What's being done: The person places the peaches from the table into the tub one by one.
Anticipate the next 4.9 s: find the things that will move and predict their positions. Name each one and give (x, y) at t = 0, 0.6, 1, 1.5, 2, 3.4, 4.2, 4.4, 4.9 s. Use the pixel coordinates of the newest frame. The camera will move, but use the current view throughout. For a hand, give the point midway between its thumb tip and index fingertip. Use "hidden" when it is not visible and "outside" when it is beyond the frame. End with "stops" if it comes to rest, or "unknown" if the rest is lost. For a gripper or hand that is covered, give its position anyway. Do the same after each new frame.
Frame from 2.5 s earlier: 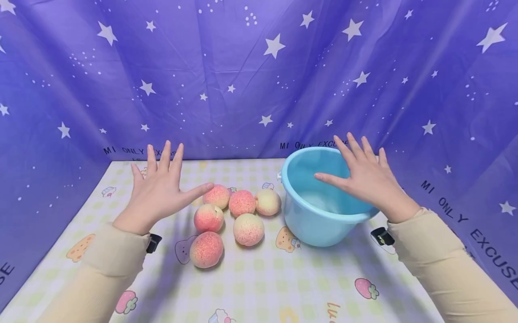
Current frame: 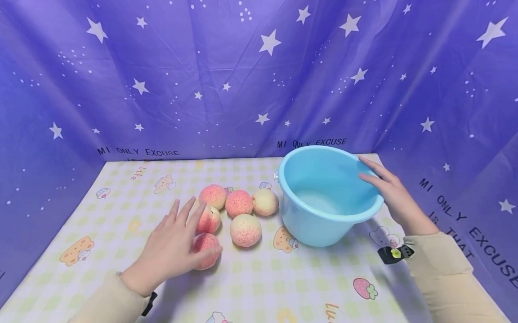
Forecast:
reddish-pink peach: (204, 251) (204, 251) (204, 251) (204, 251) (204, 250) (212, 233) (225, 207) (228, 203) (237, 192)
left hand: (217, 225) (226, 243) (227, 247) (223, 257) (220, 255) (228, 232) (239, 209) (242, 204) (252, 193)

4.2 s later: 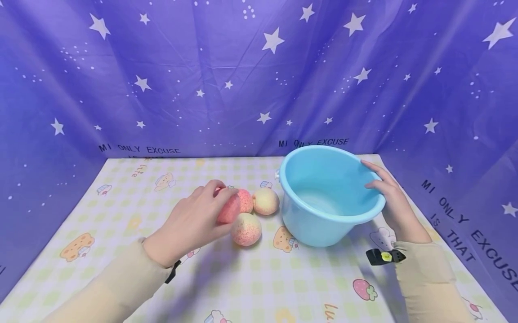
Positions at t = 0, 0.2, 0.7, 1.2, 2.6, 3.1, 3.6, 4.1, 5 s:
reddish-pink peach: (225, 205) (229, 202) (237, 191) (246, 181) (282, 168) (296, 168) (307, 167) (315, 171) (330, 171)
left hand: (240, 208) (243, 203) (253, 192) (261, 181) (297, 166) (310, 167) (320, 167) (330, 172) (346, 171)

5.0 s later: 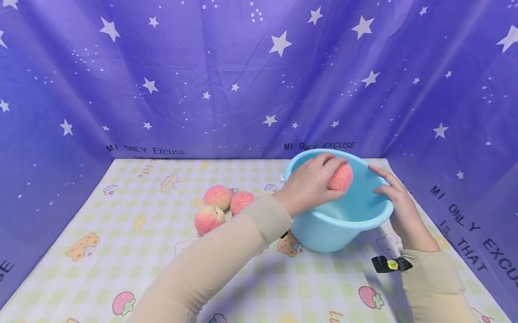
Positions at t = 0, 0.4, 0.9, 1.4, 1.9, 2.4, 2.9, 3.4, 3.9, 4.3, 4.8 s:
reddish-pink peach: (338, 177) (336, 178) (335, 180) (328, 188) (322, 197) (314, 206) stops

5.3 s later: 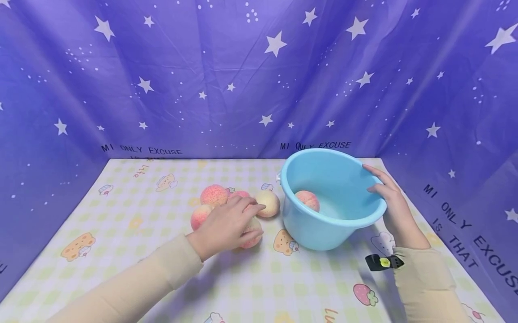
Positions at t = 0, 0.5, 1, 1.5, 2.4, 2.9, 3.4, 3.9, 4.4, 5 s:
pale yellow peach with pink blush: (247, 232) (247, 232) (247, 232) (248, 231) (253, 222) (253, 215) (255, 210) (257, 205) (258, 201) (260, 198)
left hand: (269, 219) (266, 228) (261, 235) (260, 237) (267, 222) (265, 215) (267, 209) (270, 205) (270, 202) (272, 199)

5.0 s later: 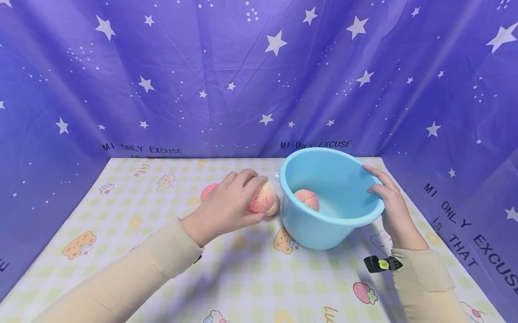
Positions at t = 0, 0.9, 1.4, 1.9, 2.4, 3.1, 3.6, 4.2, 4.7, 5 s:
pale yellow peach with pink blush: (260, 196) (270, 187) (278, 179) (285, 175) (293, 171) (305, 168) (312, 169) (320, 170) (326, 172) (329, 173)
left hand: (272, 197) (283, 186) (289, 179) (298, 176) (305, 171) (316, 169) (324, 169) (332, 169) (340, 171) (343, 173)

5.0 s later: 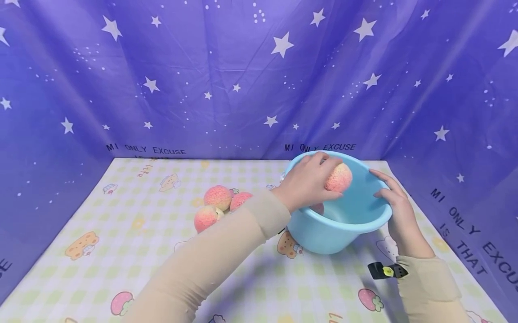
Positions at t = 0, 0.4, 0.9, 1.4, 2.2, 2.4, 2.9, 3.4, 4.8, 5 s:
pale yellow peach with pink blush: (337, 178) (330, 214) stops
left hand: (350, 177) (350, 178) (347, 175) (349, 171) (312, 172) (302, 171) (273, 174) (249, 185) (229, 219) (228, 219)

